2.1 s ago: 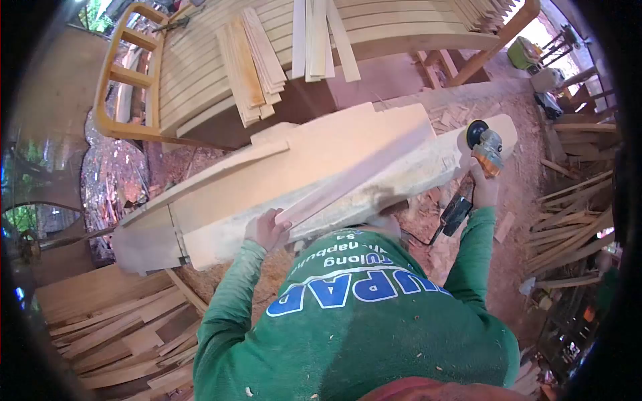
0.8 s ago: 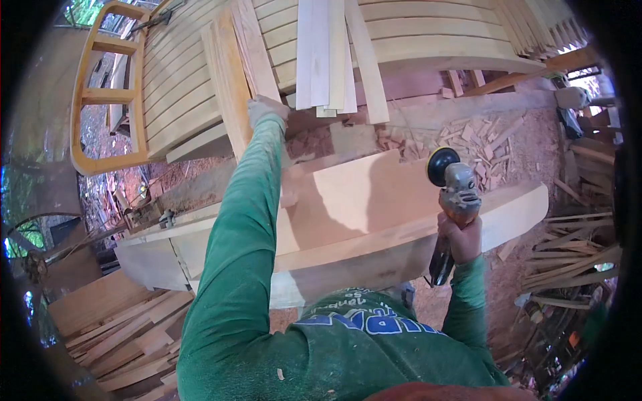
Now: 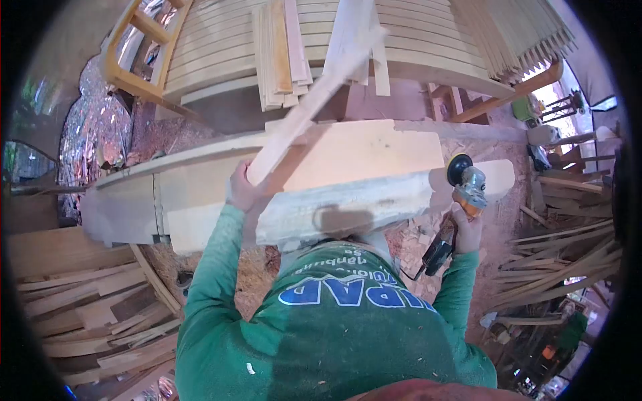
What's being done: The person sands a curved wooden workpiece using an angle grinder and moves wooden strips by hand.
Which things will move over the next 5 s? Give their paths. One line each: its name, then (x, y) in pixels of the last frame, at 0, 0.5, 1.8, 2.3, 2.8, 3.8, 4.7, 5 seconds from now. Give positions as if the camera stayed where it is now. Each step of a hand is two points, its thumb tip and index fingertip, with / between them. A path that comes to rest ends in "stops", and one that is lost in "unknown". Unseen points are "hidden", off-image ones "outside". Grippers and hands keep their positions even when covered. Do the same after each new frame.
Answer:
orange and silver angle grinder: (469, 192) (431, 228) (457, 209) (326, 232) (254, 239) (307, 233) (394, 226) (421, 218)
thin wooden strip with reddish grain: (314, 103) (328, 218) (347, 213) (318, 222) (274, 231) (282, 227) (350, 214) (363, 212)
left hand: (270, 179)/(256, 163) (260, 250)/(257, 226) (256, 236)/(247, 219) (255, 237)/(244, 221) (210, 247)/(205, 239) (239, 229)/(240, 224) (306, 216)/(293, 213) (306, 212)/(294, 213)
right hand: (453, 208)/(455, 200) (431, 241)/(420, 240) (456, 210)/(453, 214) (316, 247)/(334, 238) (244, 256)/(264, 243) (293, 246)/(313, 240) (380, 234)/(390, 227) (411, 224)/(416, 221)

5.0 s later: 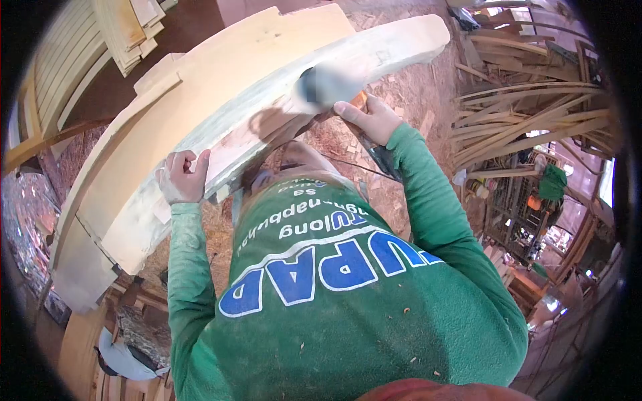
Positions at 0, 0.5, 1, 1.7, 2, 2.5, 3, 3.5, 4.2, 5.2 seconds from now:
orange and silver angle grinder: (346, 97) (396, 70) (307, 115) (169, 206) (165, 219) (239, 157) (308, 119) (374, 79) (357, 91) (295, 123)
thin wooden strip with reddish grain: (273, 119) (282, 110) (245, 139) (208, 164) (208, 164) (212, 162) (240, 140) (274, 114) (276, 114) (237, 145)
left hand: (208, 153)/(195, 163) (207, 154)/(195, 164) (206, 166)/(196, 163) (151, 249)/(142, 242) (151, 247)/(144, 241) (175, 192)/(169, 187) (209, 156)/(195, 163) (209, 149)/(196, 161) (206, 146)/(194, 158) (191, 150)/(187, 153)
right hand: (335, 109)/(342, 103) (393, 73)/(395, 86) (302, 129)/(311, 127) (169, 229)/(183, 204) (164, 243)/(185, 214) (233, 181)/(248, 160) (297, 137)/(307, 130) (368, 87)/(371, 95) (351, 105)/(353, 101) (281, 141)/(292, 134)

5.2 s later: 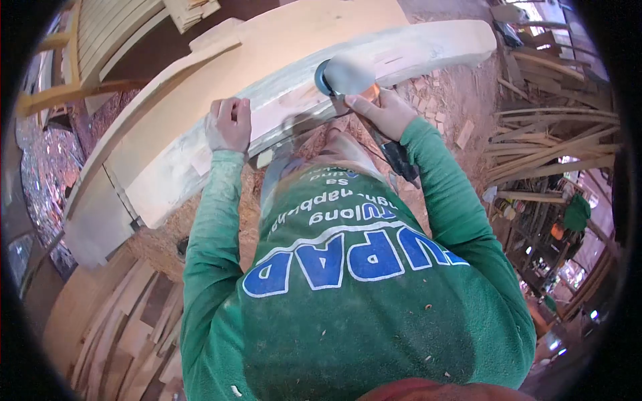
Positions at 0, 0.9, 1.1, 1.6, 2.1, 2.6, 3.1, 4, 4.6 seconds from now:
orange and silver angle grinder: (361, 88) (199, 170) (230, 146) (380, 87) (442, 66) (441, 71) (436, 77) (420, 68) (478, 101)
thin wooden strip with reddish grain: (301, 99) (264, 121) (264, 121) (310, 100) (365, 74) (378, 74) (359, 77) (338, 86) (338, 89)
left hand: (247, 103)/(241, 106) (153, 186)/(148, 184) (185, 168)/(179, 164) (296, 121)/(299, 104) (326, 105)/(332, 88) (327, 105)/(331, 89) (327, 101)/(320, 93) (325, 131)/(327, 96) (320, 103)/(319, 90)
right hand: (348, 101)/(355, 101) (191, 195)/(214, 175) (221, 172)/(246, 159) (368, 96)/(373, 96) (438, 67)/(430, 79) (435, 73)/(425, 80) (432, 77)/(423, 86) (415, 71)/(415, 82) (482, 104)/(467, 105)

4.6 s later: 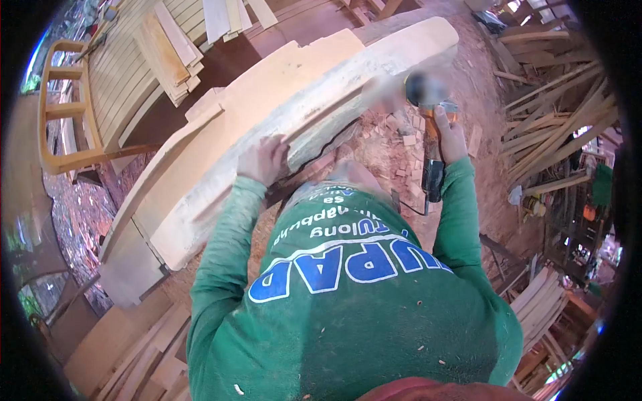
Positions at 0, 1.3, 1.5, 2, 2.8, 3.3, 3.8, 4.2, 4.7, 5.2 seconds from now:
orange and silver angle grinder: (434, 106) (213, 189) (192, 212) (220, 185) (362, 88) (383, 81) (284, 139) (221, 180) (191, 214) (242, 176)
thin wooden strip with reddish grain: (286, 140) (225, 174) (225, 174) (240, 162) (281, 136) (281, 133) (258, 154) (273, 141) stops
left hand: (283, 154)/(282, 142) (170, 234)/(165, 229) (167, 238)/(162, 234) (193, 210)/(187, 204) (245, 152)/(230, 142) (232, 143)/(228, 137) (176, 201)/(170, 194) (167, 232)/(160, 227) stops
right hand: (436, 108)/(428, 114) (208, 206)/(233, 193) (185, 231)/(210, 214) (211, 203)/(236, 187) (354, 93)/(375, 104) (378, 81)/(388, 93) (276, 156)/(297, 146) (213, 198)/(238, 187) (185, 233)/(209, 216) (230, 193)/(256, 179)

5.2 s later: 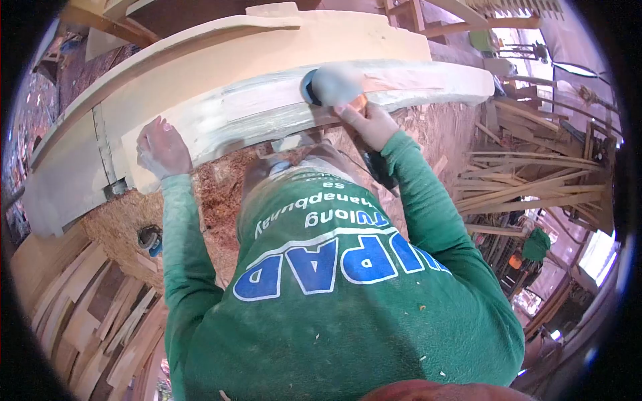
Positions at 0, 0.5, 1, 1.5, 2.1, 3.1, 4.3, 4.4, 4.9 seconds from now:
orange and silver angle grinder: (347, 97) (341, 98) (427, 97) (464, 97) (386, 84) (290, 95) (408, 82) (383, 83) (267, 102)
thin wooden strip with reddish grain: (336, 86) (336, 86) (352, 84) (371, 80) (332, 86) (347, 76) stops
left hand: (167, 125)/(159, 117) (246, 65)/(240, 59) (346, 86)/(334, 70) (351, 69)/(342, 66) (231, 127)/(216, 110) (197, 130)/(198, 129) (394, 110)/(385, 111) (383, 107)/(371, 115) (283, 100)/(297, 113)
right hand: (337, 107)/(345, 109) (337, 110)/(343, 110) (424, 100)/(415, 104) (466, 95)/(450, 104) (388, 93)/(378, 102) (281, 110)/(289, 112) (417, 87)/(398, 101) (390, 88)/(376, 102) (272, 120)/(280, 119)

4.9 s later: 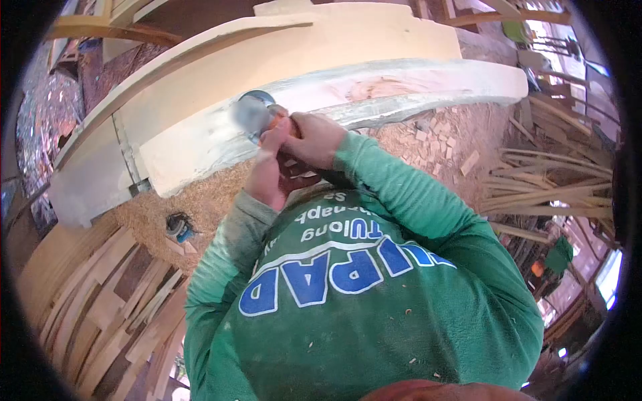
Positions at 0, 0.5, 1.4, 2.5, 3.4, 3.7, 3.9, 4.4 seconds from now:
orange and silver angle grinder: (271, 119) (385, 97) (484, 92) (485, 102) (419, 100) (373, 107) (334, 107) (367, 110)
thin wooden strip with reddish grain: (356, 89) (356, 89) (356, 89) (356, 89) (377, 88) (343, 95) (339, 97) (337, 97)
left hand: (283, 121)/(303, 129) (409, 104)/(407, 120) (505, 100)/(494, 113) (503, 113)/(491, 123) (274, 128)/(261, 104) (246, 125)/(236, 106) (243, 124)/(234, 106) (241, 122)/(230, 103)
right hand: (276, 138)/(288, 133) (391, 113)/(382, 114) (487, 108)/(477, 104) (487, 116)/(483, 116) (420, 104)/(411, 113) (363, 116)/(364, 120) (327, 124)/(339, 128) (361, 122)/(366, 120)

